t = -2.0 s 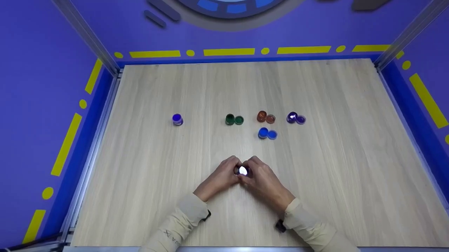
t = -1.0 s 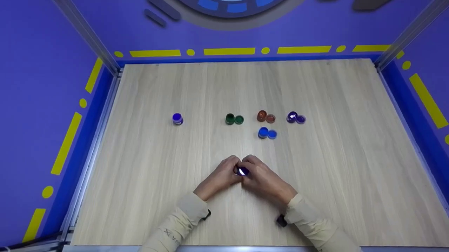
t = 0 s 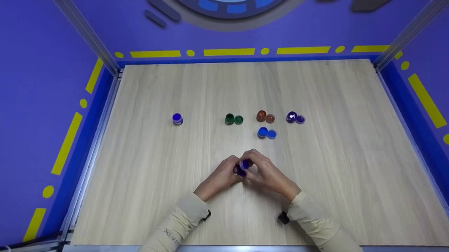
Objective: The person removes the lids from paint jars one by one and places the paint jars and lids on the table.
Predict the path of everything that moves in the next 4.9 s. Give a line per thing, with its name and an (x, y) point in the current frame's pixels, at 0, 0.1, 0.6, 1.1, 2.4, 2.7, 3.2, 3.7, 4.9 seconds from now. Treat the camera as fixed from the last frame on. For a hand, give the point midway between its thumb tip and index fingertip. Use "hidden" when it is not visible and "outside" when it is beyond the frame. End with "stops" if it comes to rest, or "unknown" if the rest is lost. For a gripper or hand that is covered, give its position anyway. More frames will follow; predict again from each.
dark blue paint jar: (241, 171) (241, 171) (242, 171) (241, 171) (239, 163) (235, 157) (229, 146) (227, 141) (229, 135)
dark blue jar lid: (244, 165) (245, 163) (248, 158) (254, 153) (259, 150) (258, 151) (256, 153) (252, 152) (241, 139)
left hand: (245, 175) (245, 175) (246, 175) (246, 176) (242, 167) (239, 161) (233, 150) (231, 144) (232, 140)
right hand: (244, 169) (245, 167) (250, 162) (256, 156) (261, 154) (261, 155) (257, 156) (254, 156) (244, 141)

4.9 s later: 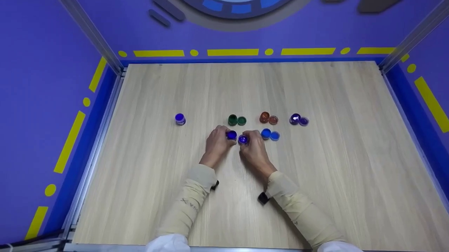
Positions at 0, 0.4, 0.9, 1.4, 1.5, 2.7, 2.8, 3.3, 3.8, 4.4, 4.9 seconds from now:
left hand: (235, 141) (235, 141) (235, 141) (235, 141) (235, 141) (232, 140) (230, 139) (220, 133) (196, 127) (179, 122) (183, 120)

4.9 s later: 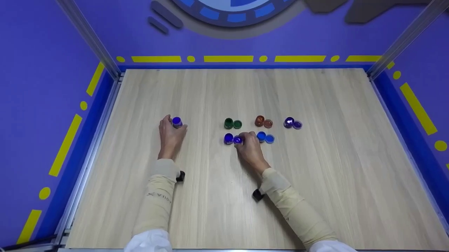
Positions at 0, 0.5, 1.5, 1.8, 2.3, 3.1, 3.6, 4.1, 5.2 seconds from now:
violet paint jar: (177, 125) (177, 124) (180, 133) (184, 139) (188, 146) (208, 161) (221, 164) (236, 165) (246, 167)
violet jar lid: (176, 120) (176, 120) (179, 130) (182, 136) (188, 143) (208, 158) (221, 161) (237, 163) (247, 165)
left hand: (180, 123) (182, 123) (184, 135) (187, 139) (193, 148) (213, 162) (225, 165) (241, 169) (250, 170)
right hand: (240, 143) (240, 143) (241, 142) (242, 144) (244, 154) (253, 163) (256, 165) (253, 165) (249, 169)

